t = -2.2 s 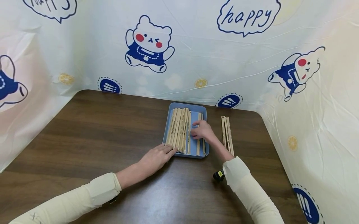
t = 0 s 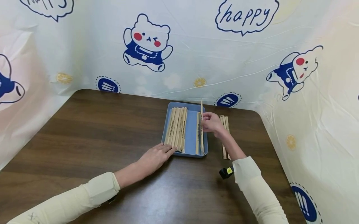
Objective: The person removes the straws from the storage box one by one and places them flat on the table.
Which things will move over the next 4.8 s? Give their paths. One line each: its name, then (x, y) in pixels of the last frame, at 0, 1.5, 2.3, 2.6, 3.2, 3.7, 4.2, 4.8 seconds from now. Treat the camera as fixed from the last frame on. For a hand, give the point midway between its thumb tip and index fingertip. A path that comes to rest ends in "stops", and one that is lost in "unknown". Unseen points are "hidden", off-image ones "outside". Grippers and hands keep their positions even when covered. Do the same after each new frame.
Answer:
paper-wrapped straw: (202, 126) (233, 137) stops
right hand: (196, 119) (229, 131) (227, 134) (226, 133) (228, 134) (218, 128) (198, 123) (183, 125)

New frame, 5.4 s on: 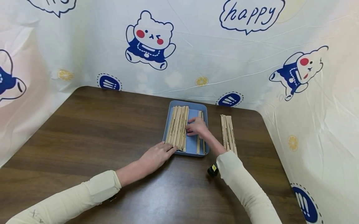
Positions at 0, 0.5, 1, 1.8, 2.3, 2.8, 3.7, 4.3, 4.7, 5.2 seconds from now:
paper-wrapped straw: (186, 129) (186, 129) (185, 128) (191, 126) (200, 124) (218, 127) (236, 135) (237, 137) stops
right hand: (181, 124) (181, 125) (180, 125) (186, 122) (196, 119) (213, 122) (231, 129) (232, 132) stops

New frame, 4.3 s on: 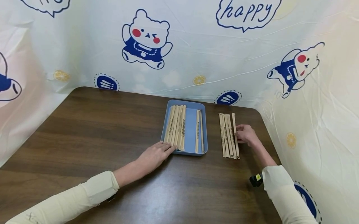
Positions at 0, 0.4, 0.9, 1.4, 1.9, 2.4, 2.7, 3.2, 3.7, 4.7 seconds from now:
right hand: (231, 130) (230, 131) (230, 132) (228, 131) (225, 126) (211, 121) (204, 121) (193, 122) (188, 122) (187, 121)

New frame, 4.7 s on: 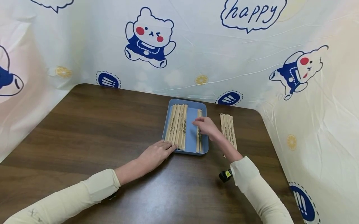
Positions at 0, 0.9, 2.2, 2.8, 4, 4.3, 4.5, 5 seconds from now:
paper-wrapped straw: (198, 131) (194, 130) (195, 129) (206, 124) (230, 133) (236, 137) (238, 138) (240, 138)
right hand: (189, 121) (189, 123) (188, 125) (198, 119) (223, 129) (230, 131) (232, 133) (233, 133)

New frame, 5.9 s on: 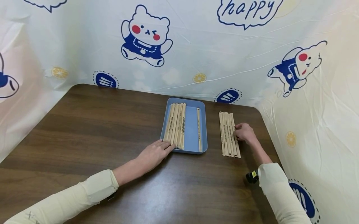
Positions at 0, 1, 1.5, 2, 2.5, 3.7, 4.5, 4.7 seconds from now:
paper-wrapped straw: (200, 129) (200, 129) (200, 129) (200, 129) (195, 129) (194, 128) (211, 124) (217, 125)
right hand: (230, 130) (212, 122) (199, 119) (189, 120) (187, 121) (188, 123) (206, 117) (212, 119)

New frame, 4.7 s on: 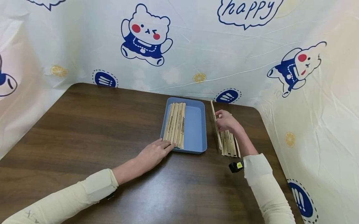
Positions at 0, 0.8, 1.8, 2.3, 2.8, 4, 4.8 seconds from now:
paper-wrapped straw: (217, 125) (237, 132) stops
right hand: (212, 119) (232, 127) (233, 130) (231, 130) (228, 123) (185, 118) (179, 120)

